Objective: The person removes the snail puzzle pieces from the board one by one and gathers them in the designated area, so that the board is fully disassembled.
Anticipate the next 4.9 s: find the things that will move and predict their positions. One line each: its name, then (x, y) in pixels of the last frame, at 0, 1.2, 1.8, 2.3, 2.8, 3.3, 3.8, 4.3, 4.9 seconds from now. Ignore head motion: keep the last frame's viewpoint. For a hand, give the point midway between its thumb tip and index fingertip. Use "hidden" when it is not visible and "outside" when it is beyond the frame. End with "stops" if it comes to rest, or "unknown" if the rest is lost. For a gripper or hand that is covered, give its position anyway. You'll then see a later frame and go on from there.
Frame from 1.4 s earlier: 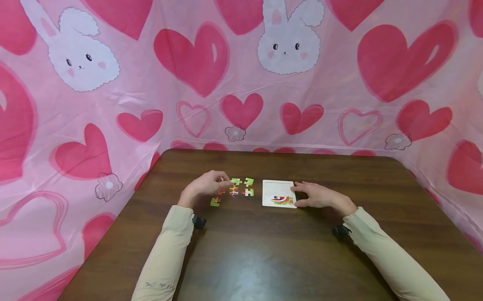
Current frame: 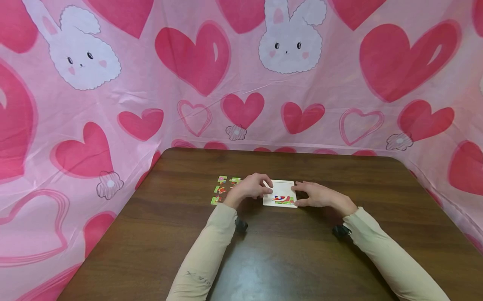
puzzle piece with red and purple stripes: (280, 200) (282, 200) (282, 200) (282, 199) (281, 199) (273, 199) (254, 199) (238, 198) (232, 201)
left hand: (272, 192) (279, 202) (279, 202) (278, 198) (279, 199) (271, 197) (252, 197) (235, 197) (228, 199)

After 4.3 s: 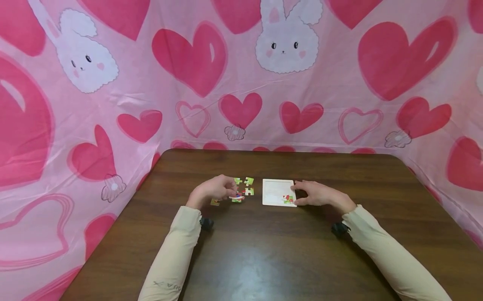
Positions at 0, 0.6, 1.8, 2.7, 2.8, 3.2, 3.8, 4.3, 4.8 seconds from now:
left hand: (234, 197) (228, 199) (268, 185) (285, 197) (285, 199) (286, 201) (286, 204) stops

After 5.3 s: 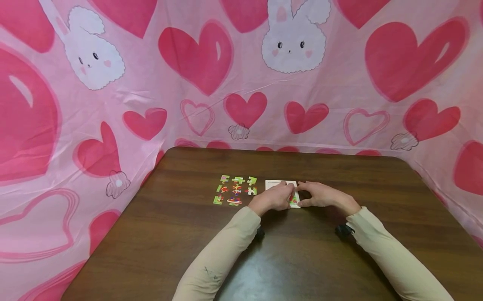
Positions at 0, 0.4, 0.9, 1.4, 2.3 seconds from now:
green and red corner puzzle piece: (293, 200) (294, 199) (292, 198) (283, 196) (253, 200)
left hand: (291, 203) (292, 201) (293, 197) (284, 193) (257, 197)

